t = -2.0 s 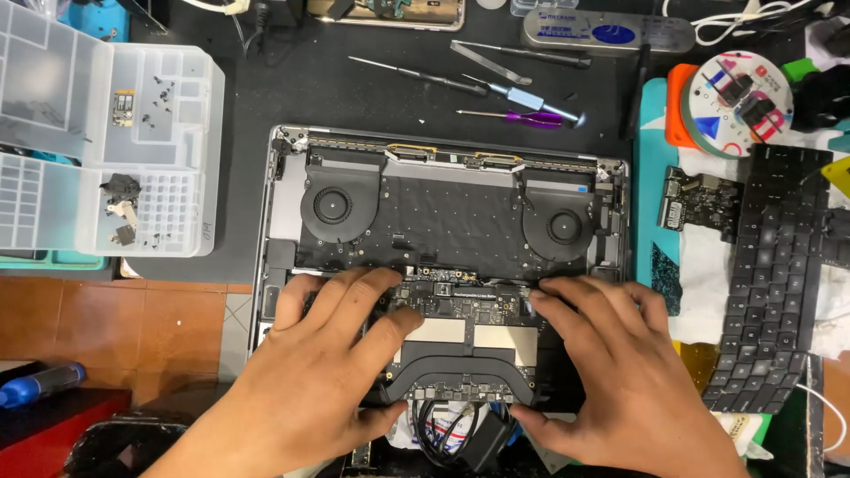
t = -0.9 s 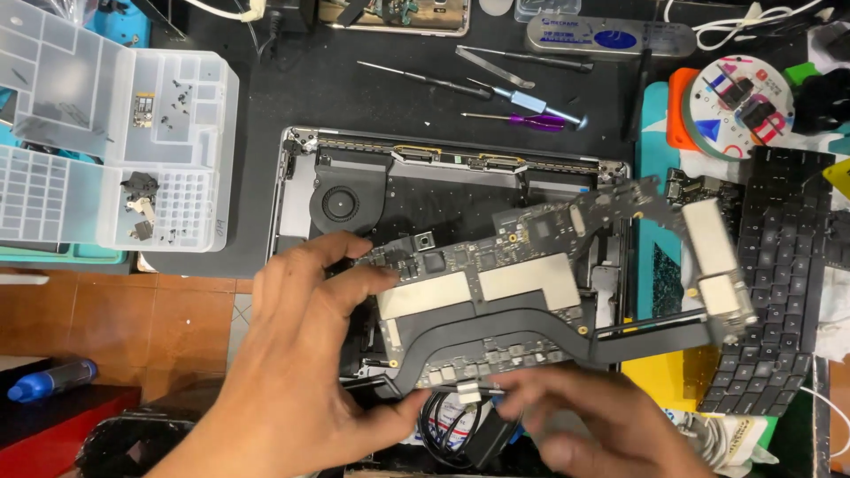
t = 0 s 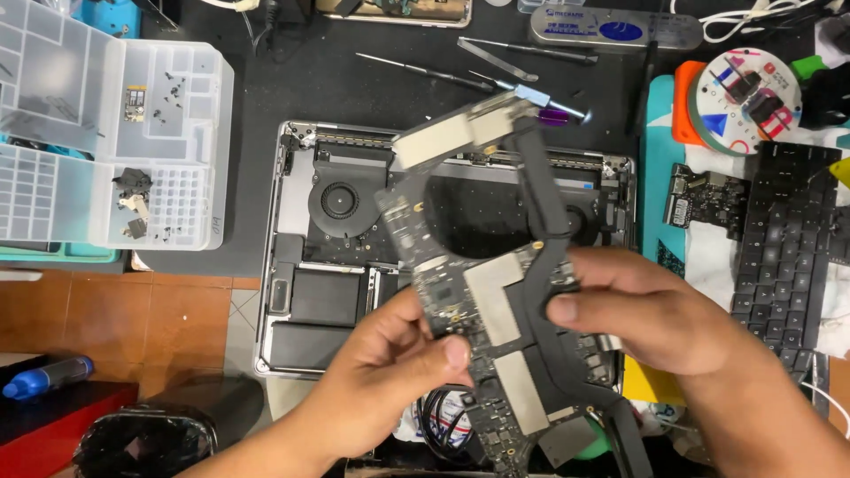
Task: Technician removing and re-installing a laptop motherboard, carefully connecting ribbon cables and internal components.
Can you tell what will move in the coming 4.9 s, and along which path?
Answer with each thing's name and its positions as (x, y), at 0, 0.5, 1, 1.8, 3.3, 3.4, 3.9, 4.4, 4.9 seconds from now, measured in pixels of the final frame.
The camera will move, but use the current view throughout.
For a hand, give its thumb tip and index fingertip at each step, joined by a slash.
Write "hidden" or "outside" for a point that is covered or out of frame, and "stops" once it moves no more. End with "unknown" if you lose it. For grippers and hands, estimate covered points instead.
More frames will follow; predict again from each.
laptop motherboard: (515, 339) (422, 303) (440, 315) (431, 333) (440, 251) (445, 241) (458, 227) (462, 229) (453, 224)
left hand: (460, 351)/(479, 304) (394, 338)/(346, 386) (392, 387)/(392, 313) (430, 379)/(419, 334) (423, 317)/(412, 254) (425, 306)/(420, 244) (432, 290)/(436, 222) (438, 290)/(440, 224) (428, 288)/(432, 214)
right hand: (556, 308)/(528, 311) (491, 442)/(554, 265) (515, 402)/(549, 262) (505, 406)/(524, 287) (543, 154)/(536, 155) (542, 154)/(538, 157) (541, 163)/(540, 168) (527, 152)/(528, 158) (715, 226)/(681, 196)

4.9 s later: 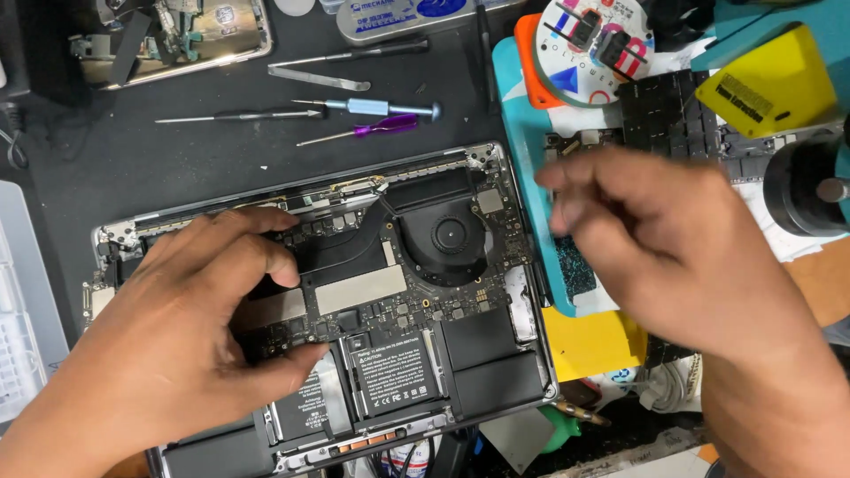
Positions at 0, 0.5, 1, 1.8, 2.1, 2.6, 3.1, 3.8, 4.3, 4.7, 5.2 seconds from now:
laptop motherboard: (316, 281) (309, 277) (303, 278) (302, 268) (308, 269) (321, 278) (321, 273) (319, 270) (320, 274) stops
left hand: (311, 360)/(282, 283) (293, 358)/(278, 271) (290, 358)/(280, 267) (288, 348)/(285, 255) (295, 350)/(296, 243) (312, 354)/(307, 256) (309, 347)/(304, 255) (309, 349)/(303, 253) (311, 350)/(302, 256) (313, 343)/(306, 255) (316, 345)/(307, 262)
right hand: (577, 209)/(540, 181) (531, 316)/(521, 267) (526, 317)/(520, 266) (484, 343)/(490, 317) (482, 357)/(488, 305) (551, 305)/(532, 270) (527, 310)/(527, 264) (520, 315)/(521, 263) (520, 316)/(520, 269) (519, 317)/(523, 277) (519, 316)/(523, 276)

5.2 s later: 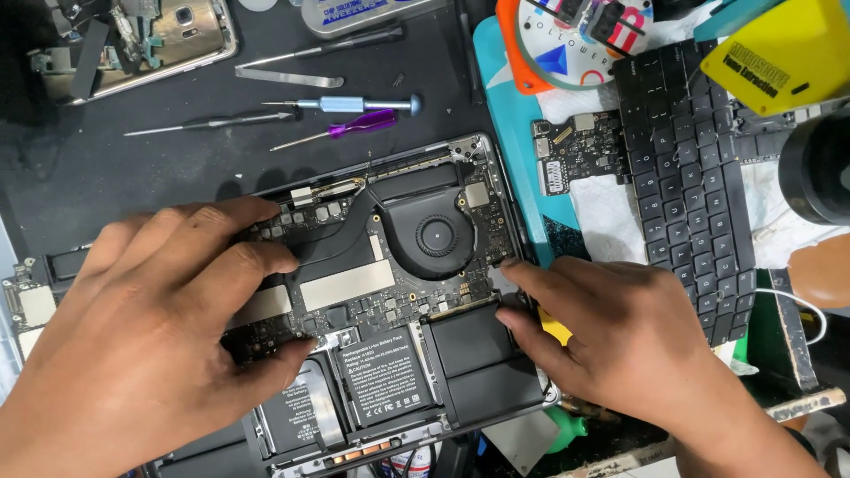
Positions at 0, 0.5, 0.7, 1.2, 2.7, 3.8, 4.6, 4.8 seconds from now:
black-handled precision screwdriver: (212, 123) (212, 123) (212, 123) (212, 123) (485, 332) (480, 308) (487, 310) (498, 309)
right hand: (508, 315)/(510, 272) (596, 282)/(587, 271) (623, 281)/(600, 287) (434, 152)/(450, 157) (480, 369)/(483, 326) (485, 370)/(464, 322) (507, 369)/(479, 323) (514, 361)/(492, 329)

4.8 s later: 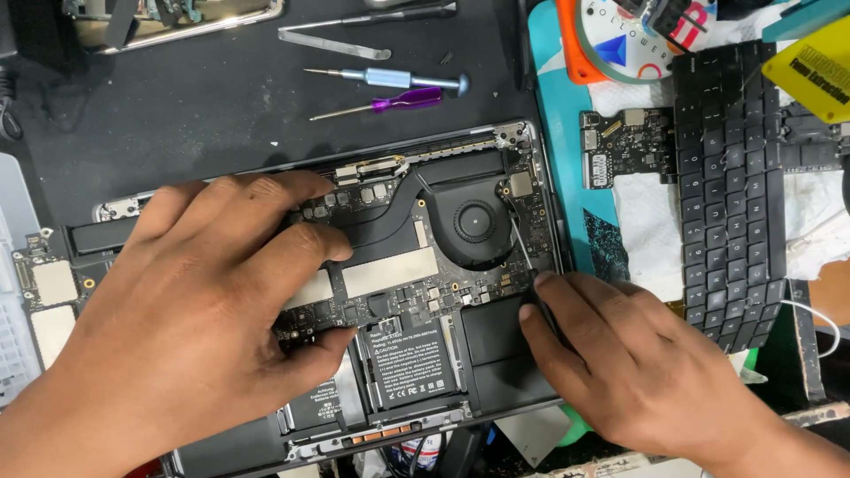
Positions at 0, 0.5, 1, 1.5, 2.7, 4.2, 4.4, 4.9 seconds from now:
laptop motherboard: (340, 270) (338, 265) (340, 264) (337, 265) (334, 259) stops
black-handled precision screwdriver: (545, 299) (538, 270) (601, 271) (576, 212) (391, 123) (707, 289) (684, 281) (682, 284)
left hand: (336, 335)/(333, 253) (335, 340)/(334, 249) (339, 336)/(337, 244) (337, 332)/(338, 240) (332, 327)/(336, 234) stops
right hand: (554, 352)/(532, 319) (556, 368)/(552, 329) (610, 346)/(583, 298) (564, 221)/(532, 179) (383, 146)/(449, 136) (713, 309)/(683, 266) (673, 295)/(649, 257) (663, 293)/(649, 259)

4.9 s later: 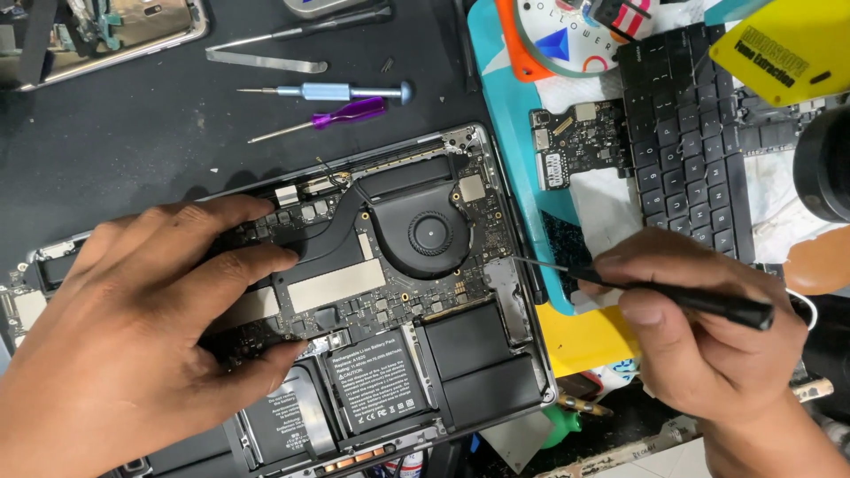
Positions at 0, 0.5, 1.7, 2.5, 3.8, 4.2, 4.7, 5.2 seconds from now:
laptop motherboard: (287, 284) (284, 281) (292, 287) (295, 286) (297, 287) (293, 295) stops
black-handled precision screwdriver: (644, 287) (626, 350) (538, 297) (525, 260) (544, 315) (473, 355) (372, 313) (385, 295)
left hand: (290, 352)/(284, 261) (294, 333)/(278, 253) (297, 357)/(295, 265) (298, 355)/(292, 261) (301, 358)/(295, 264) (307, 358)/(297, 262) (308, 363)/(266, 277) (306, 364)/(269, 273)
right hand: (625, 299)/(611, 262) (655, 373)/(620, 313) (574, 313)/(544, 287) (548, 266)/(533, 255) (506, 293)/(504, 270) (426, 346)/(418, 288) (362, 366)/(296, 218) (368, 354)/(309, 209)

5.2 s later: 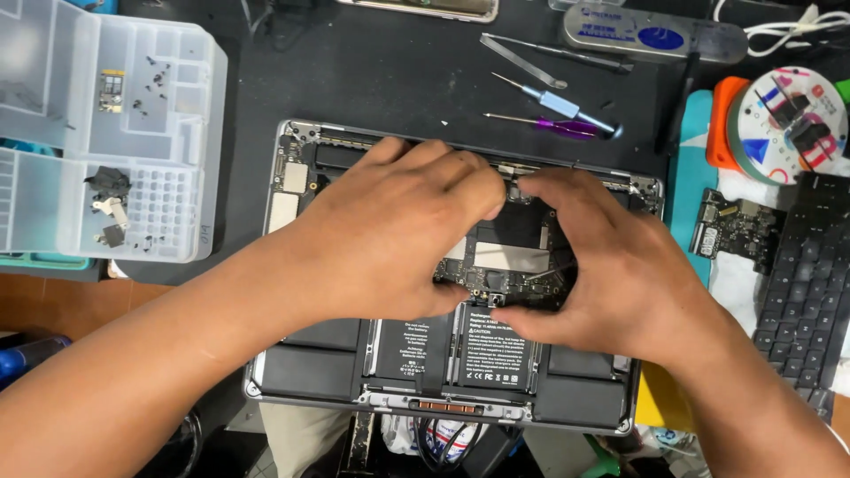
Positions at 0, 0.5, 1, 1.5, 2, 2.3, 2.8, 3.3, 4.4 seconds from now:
laptop motherboard: (473, 244) (465, 229) (445, 230) (438, 233) (437, 231) (375, 230) (323, 211) (362, 195) (357, 194)
black-handled precision screwdriver: (555, 272) (565, 263) (577, 258) (576, 260) (570, 272) (566, 262) (326, 131) hidden outside
left hand: (454, 302)/(476, 215) (280, 261)/(250, 156) (304, 292)/(256, 222) (313, 289)/(236, 206) (307, 289)/(246, 214) (304, 287)/(241, 218) (278, 275)/(232, 217) (299, 264)/(252, 215) (274, 257)/(263, 218)
right hand: (505, 317)/(527, 180) (505, 315)/(528, 176) (517, 312)/(538, 177) (509, 310)/(531, 192) (511, 320)/(514, 207) (515, 296)/(507, 199) (353, 121)/(319, 121) (337, 102)/(304, 123) (344, 116)/(299, 137)

